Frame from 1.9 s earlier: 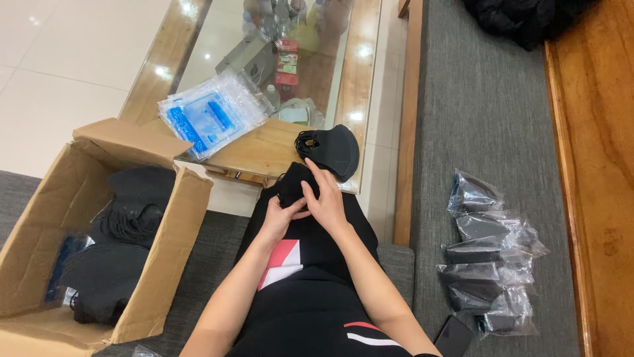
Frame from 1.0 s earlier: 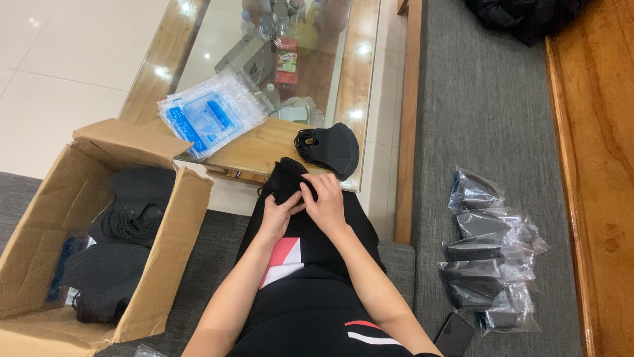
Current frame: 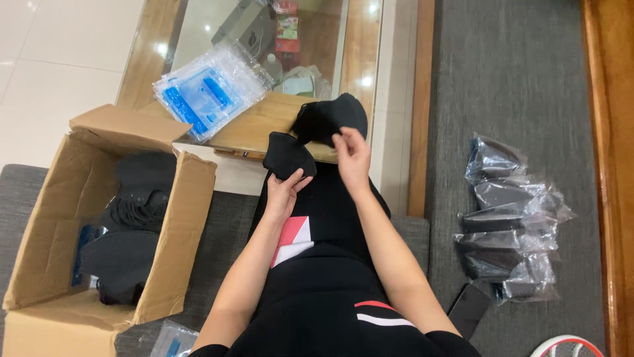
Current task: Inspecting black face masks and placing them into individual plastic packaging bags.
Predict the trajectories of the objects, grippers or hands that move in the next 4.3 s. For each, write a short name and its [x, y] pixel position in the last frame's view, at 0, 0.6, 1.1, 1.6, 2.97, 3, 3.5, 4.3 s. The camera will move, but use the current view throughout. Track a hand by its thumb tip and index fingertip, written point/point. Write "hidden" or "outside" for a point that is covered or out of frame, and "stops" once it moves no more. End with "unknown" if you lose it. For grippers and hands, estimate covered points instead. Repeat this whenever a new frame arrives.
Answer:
black face mask: [318, 122] [339, 118] [337, 120] [338, 123] [338, 123] [338, 123] [338, 123] hidden
black face mask: [288, 156] [289, 156] [289, 158] [293, 157] [286, 162] [286, 162] [281, 160] [316, 132]
black face mask: hidden hidden hidden hidden hidden hidden [293, 144] [292, 158]
left hand: [302, 170]/[290, 157] [304, 170]/[291, 155] [303, 171]/[291, 157] [306, 171]/[301, 160] [308, 173]/[305, 168] [307, 172]/[304, 167] [306, 170]/[297, 157] [305, 171]/[292, 161]
right hand: [336, 136]/[337, 130] [353, 136]/[358, 127] [351, 139]/[358, 126] [311, 164]/[312, 147] [302, 165]/[299, 153] [302, 166]/[299, 154] [309, 168]/[308, 162] [336, 146]/[337, 139]

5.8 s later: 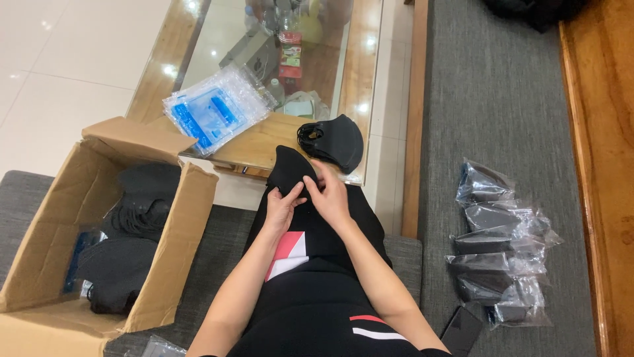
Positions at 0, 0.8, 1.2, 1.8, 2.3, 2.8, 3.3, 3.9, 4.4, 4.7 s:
black face mask: [290, 170] [282, 177] [286, 181] [339, 136] [339, 138] [339, 141] [339, 141] [339, 141] hidden hidden
black face mask: hidden [292, 164] [292, 162] [290, 175] [292, 175] [292, 175] [289, 176] [284, 180] [314, 136] [335, 137]
right hand: [305, 179]/[311, 161] [306, 186]/[300, 176] [310, 181]/[305, 176] [351, 155]/[354, 150] [354, 156]/[365, 143] [322, 164]/[325, 145] [314, 176]/[315, 158] [307, 184]/[305, 181] [333, 152]/[338, 145] [349, 152]/[353, 147]

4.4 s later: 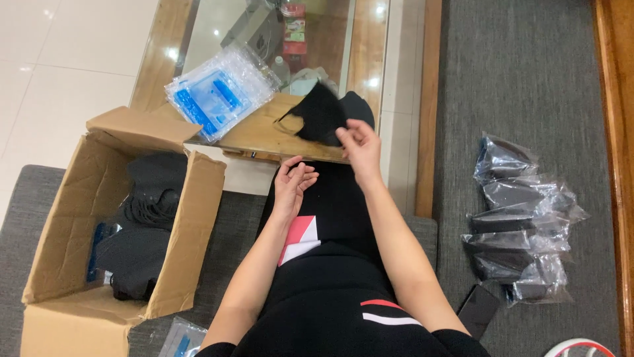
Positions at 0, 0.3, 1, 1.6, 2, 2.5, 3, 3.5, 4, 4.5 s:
stack of black face masks: [352, 113] [352, 113] [342, 120] [336, 121] [338, 124] [335, 126] [335, 128] [337, 126] stops
black face mask: [320, 114] [342, 114] [346, 116] hidden hidden hidden hidden hidden hidden hidden
left hand: [303, 164]/[301, 158] [303, 164]/[302, 157] [306, 165]/[306, 157] [328, 127]/[312, 89] [333, 143]/[339, 102] [331, 145]/[334, 103] [332, 146]/[340, 110] [330, 146]/[339, 107] [325, 143]/[345, 110] [322, 144]/[348, 110]
right hand: [340, 131]/[346, 123] [358, 129]/[362, 124] [352, 133]/[375, 115] [333, 141]/[350, 126] [337, 140]/[343, 124] [342, 146]/[347, 127] [343, 146]/[349, 122] [344, 145]/[359, 110] [342, 147]/[345, 128] [342, 147]/[347, 131]

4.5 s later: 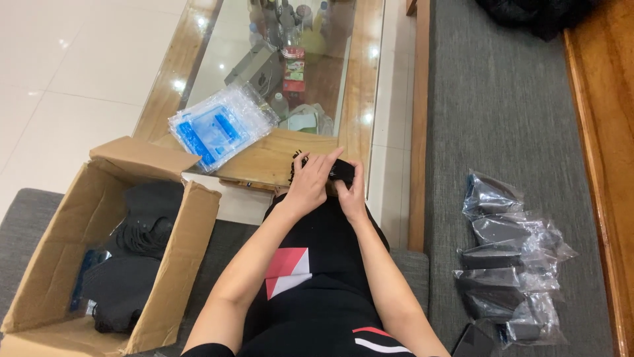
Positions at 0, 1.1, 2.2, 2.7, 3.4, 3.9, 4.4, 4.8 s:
stack of black face masks: [334, 170] [313, 184] [335, 181] [335, 182] [358, 171] [324, 161] [317, 166] [311, 161]
clear plastic bag with blue print: hidden [219, 130] [219, 130] [219, 127] [282, 161] [277, 159] [286, 145] [286, 155]
left hand: [317, 180]/[343, 149] [306, 172]/[304, 162] [240, 165]/[237, 135] [231, 137]/[227, 142] [297, 187]/[297, 181] [299, 166]/[298, 166] [297, 164]/[297, 164] [308, 171]/[302, 166]
right hand: [337, 183]/[341, 167] [315, 187]/[329, 173] [334, 186]/[343, 182] [333, 188]/[343, 183] [356, 176]/[367, 166] [322, 166]/[334, 151] [310, 167]/[320, 151] [306, 160]/[315, 153]

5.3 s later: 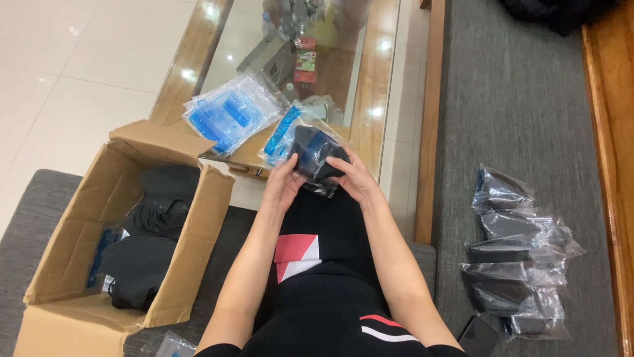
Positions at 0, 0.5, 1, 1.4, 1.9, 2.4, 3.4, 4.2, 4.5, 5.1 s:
stack of black face masks: [317, 155] [317, 151] [316, 174] [295, 160] [325, 156] [319, 163] [323, 173] [358, 150] [340, 160] [342, 166]
clear plastic bag with blue print: [307, 149] [317, 152] [314, 171] [295, 158] [325, 153] [319, 163] [323, 171] [355, 151] [340, 160] [342, 165]
clear plastic bag with blue print: hidden hidden hidden hidden hidden [302, 129] [275, 132] [224, 107] stops
left hand: [299, 152]/[298, 149] [312, 158]/[310, 150] [318, 172]/[309, 157] [294, 150]/[293, 149] [285, 148]/[292, 138] [304, 159]/[296, 150] [258, 138]/[245, 124] [256, 131]/[214, 96] [333, 171]/[320, 115] [333, 161]/[338, 147]
right hand: [323, 158]/[330, 144] [320, 156]/[336, 139] [326, 156]/[333, 145] [335, 157]/[373, 133] [338, 160]/[351, 146] [329, 170]/[344, 146] [327, 186]/[336, 161] [354, 166]/[377, 150] [341, 171]/[362, 151] [339, 174]/[361, 146]

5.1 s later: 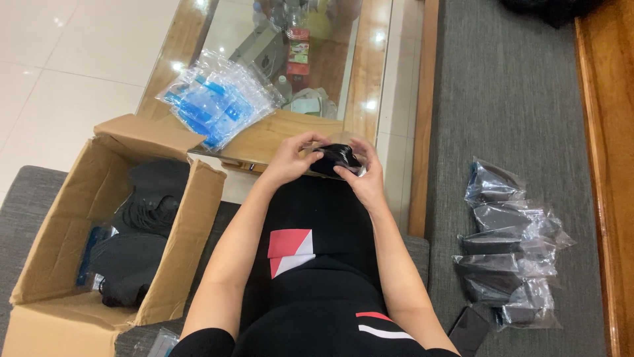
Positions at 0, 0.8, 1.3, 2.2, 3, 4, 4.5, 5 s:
stack of black face masks: [335, 160] [457, 237] [458, 261] [469, 285] stops
clear plastic bag with blue print: [335, 159] [460, 237] [462, 261] [474, 284] stops
bunch of black face masks: [127, 266] [127, 266] [127, 266] [127, 266] [127, 266] [105, 222] [326, 156] [332, 153]
left hand: [325, 155]/[331, 140] [312, 189]/[315, 184] [306, 192]/[310, 187] [307, 194]/[310, 189] [55, 238]/[45, 224] [113, 225]/[75, 210] [328, 162]/[332, 137] [340, 161]/[336, 127]
right hand: [333, 168]/[354, 140] [459, 237]/[478, 247] [462, 261]/[482, 270] [489, 293]/[524, 307] [336, 201]/[332, 198] [329, 204]/[323, 201] [331, 165]/[338, 142] [341, 165]/[342, 146]

